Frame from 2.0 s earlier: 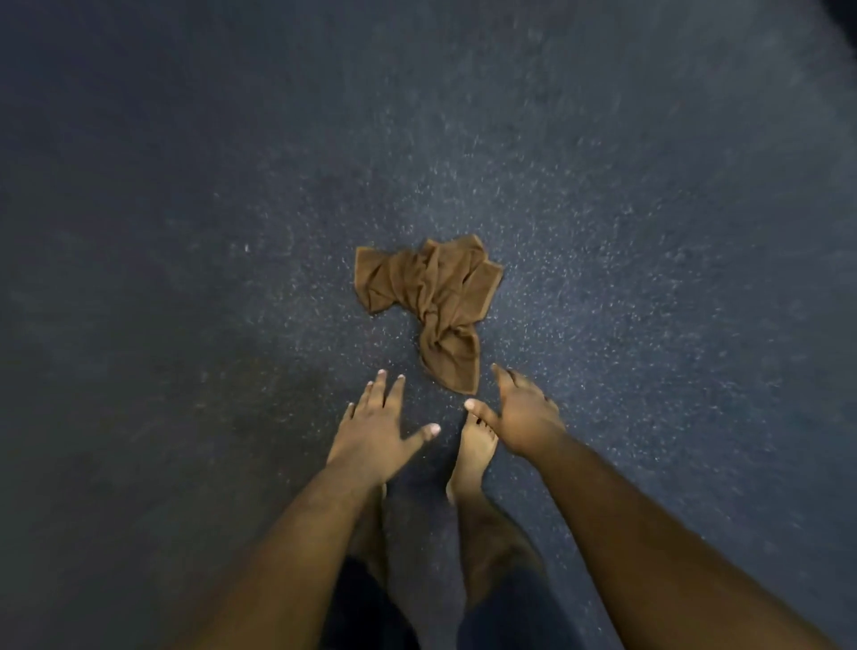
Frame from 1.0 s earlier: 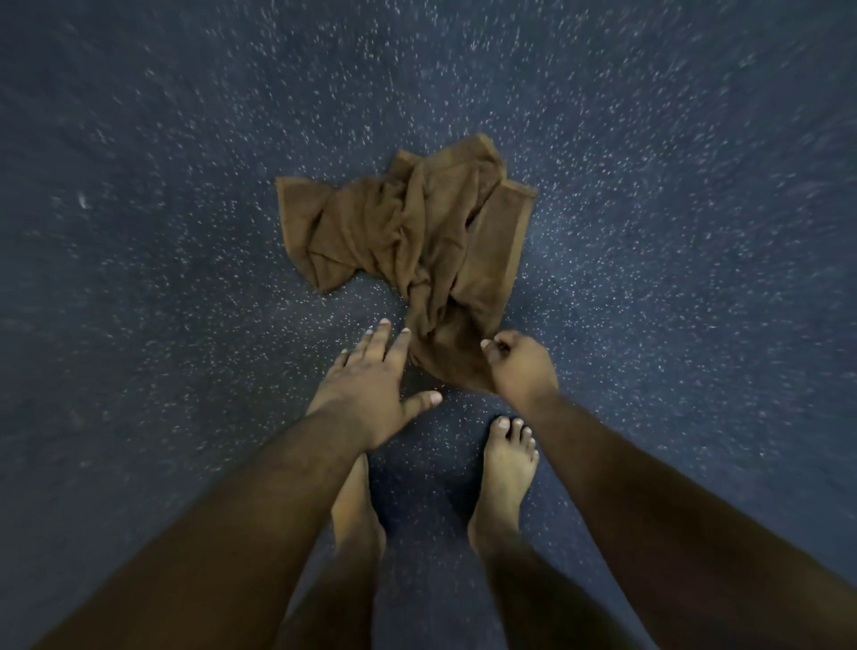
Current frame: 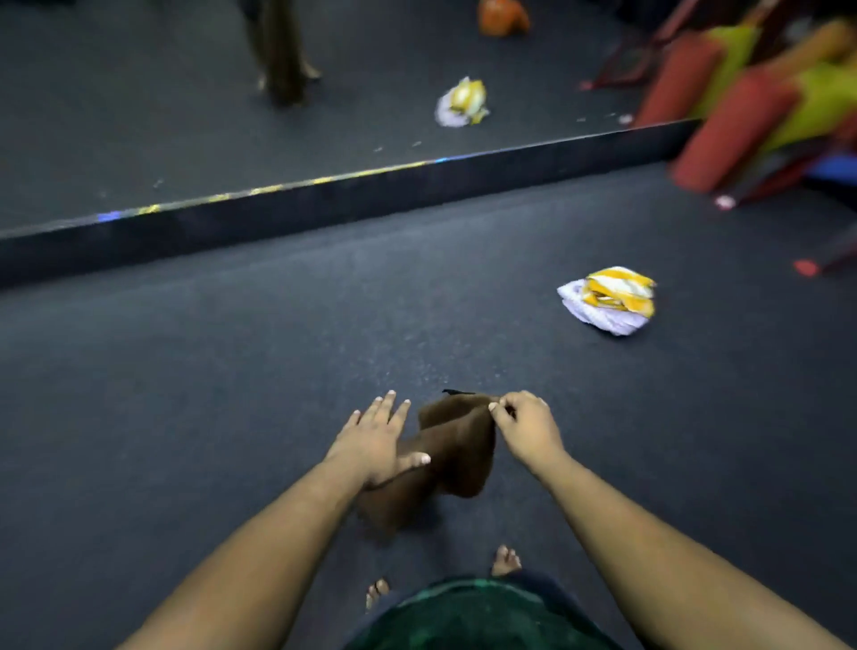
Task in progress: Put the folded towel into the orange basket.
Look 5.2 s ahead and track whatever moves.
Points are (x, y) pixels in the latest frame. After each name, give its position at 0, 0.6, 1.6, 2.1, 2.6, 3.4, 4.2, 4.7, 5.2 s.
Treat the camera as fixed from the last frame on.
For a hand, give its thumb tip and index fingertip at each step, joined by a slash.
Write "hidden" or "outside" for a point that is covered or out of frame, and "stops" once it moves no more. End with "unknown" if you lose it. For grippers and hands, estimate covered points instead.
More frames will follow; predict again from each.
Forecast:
brown towel: (442, 456) outside outside outside outside outside outside outside outside
left hand: (431, 452)/(407, 393) outside/(835, 434) outside outside outside outside outside outside outside
right hand: (492, 407)/(497, 418) outside outside outside outside outside outside outside outside

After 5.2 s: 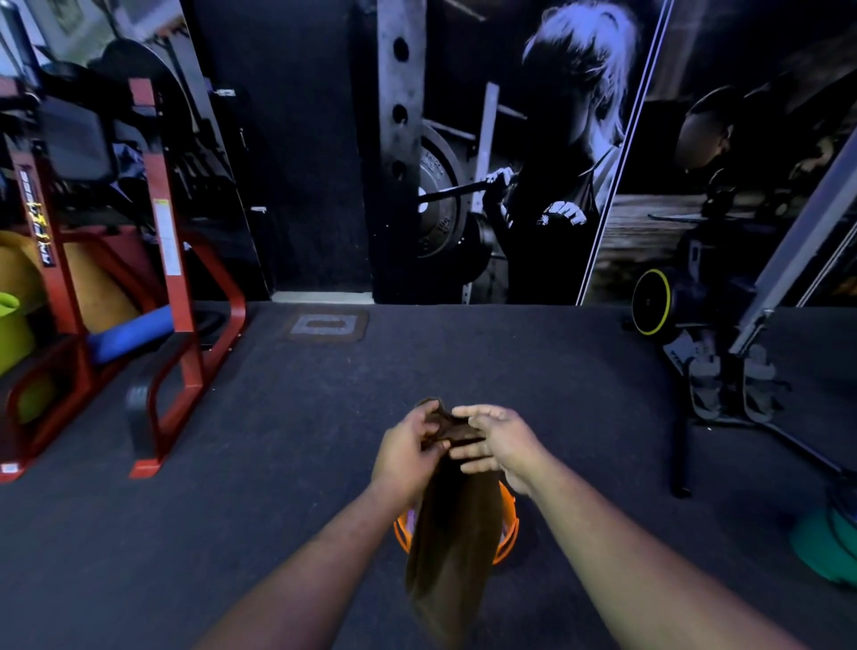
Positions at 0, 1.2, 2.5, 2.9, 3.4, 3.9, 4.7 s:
brown towel: (454, 525) (456, 468) (459, 420) (479, 456) (471, 430) (463, 437) (470, 407)
left hand: (445, 449)/(434, 403) (387, 378)/(401, 372) (408, 296)/(421, 305) (434, 347)/(441, 343) (427, 351)/(427, 347) (421, 345)/(423, 349) (423, 371)/(397, 340)
right hand: (476, 421)/(454, 417) (512, 396)/(517, 385) (493, 369)/(491, 360) (521, 362)/(509, 364) (530, 360)/(519, 356) (511, 370)/(506, 356) (521, 381)/(531, 347)

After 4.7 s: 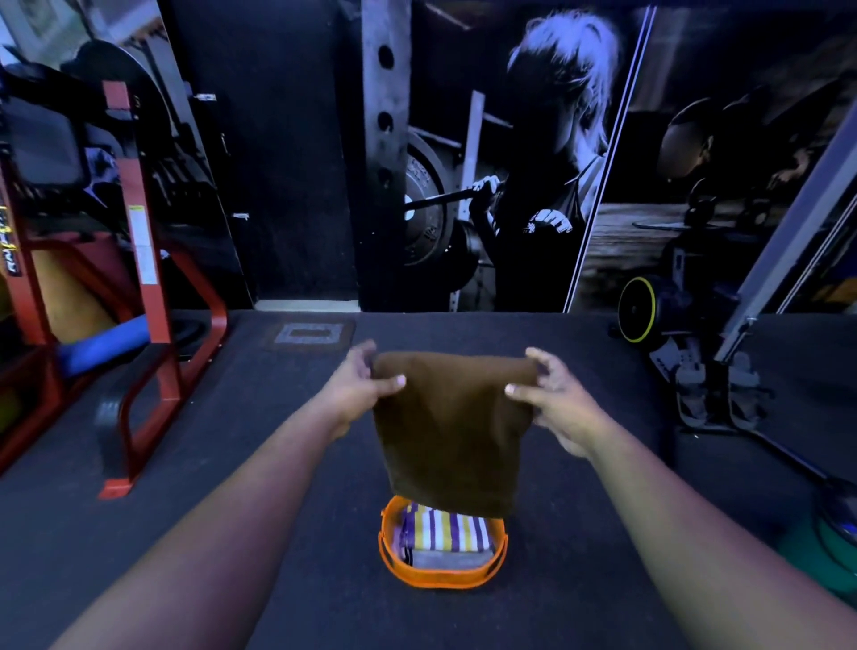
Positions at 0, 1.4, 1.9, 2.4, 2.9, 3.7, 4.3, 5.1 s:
brown towel: (453, 429) (447, 394) (430, 444) (451, 458) (470, 494) (442, 469) (439, 524) (440, 540)
left hand: (403, 390)/(375, 356) (422, 371)/(411, 343) (415, 399)/(413, 385) (431, 427)/(408, 383) (430, 479)/(427, 457) unknown
right hand: (506, 401)/(517, 363) (497, 348)/(501, 339) (497, 418)/(516, 368) (504, 420)/(505, 391) (514, 469)/(508, 455) (478, 471)/(465, 457) (451, 537)/(453, 527) (447, 562)/(452, 523)

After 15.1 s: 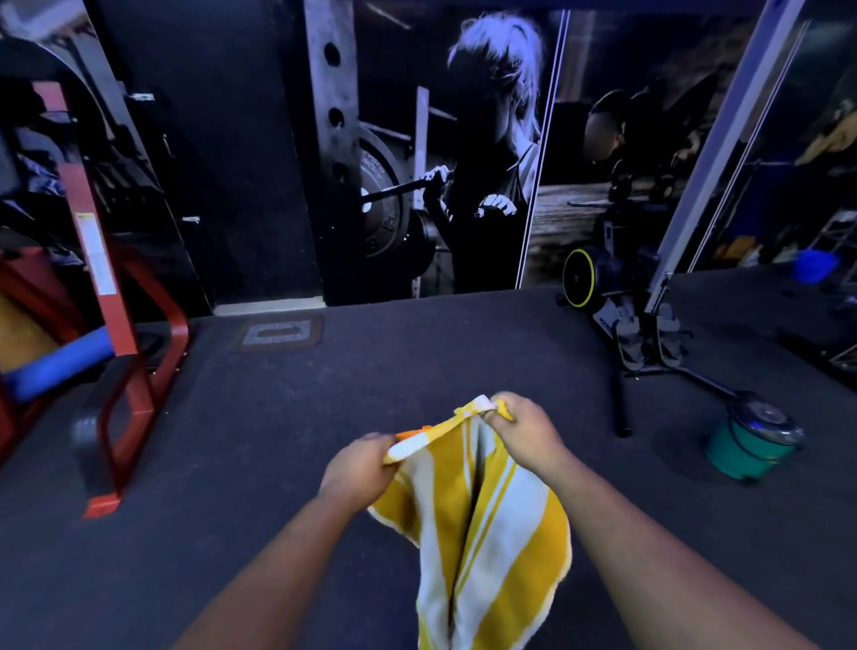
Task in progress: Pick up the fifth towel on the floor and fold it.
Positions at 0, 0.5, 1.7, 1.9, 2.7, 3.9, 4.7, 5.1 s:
yellow and white striped towel: (475, 523) (471, 521) (438, 535) (426, 545) (383, 564) (440, 468) (434, 464) (424, 457)
left hand: (395, 461)/(395, 460) (458, 455)/(458, 437) (391, 418)/(394, 430) (397, 423)/(401, 442) (409, 462)/(409, 462) (352, 354)/(355, 364) (445, 334)/(449, 345) (389, 318)/(390, 335)
right hand: (481, 409)/(491, 421) (456, 429)/(452, 433) (469, 420)/(485, 439) (446, 429)/(441, 442) (412, 441)/(399, 450) (517, 406)/(527, 394) (460, 419)/(462, 356) (445, 441)/(460, 435)

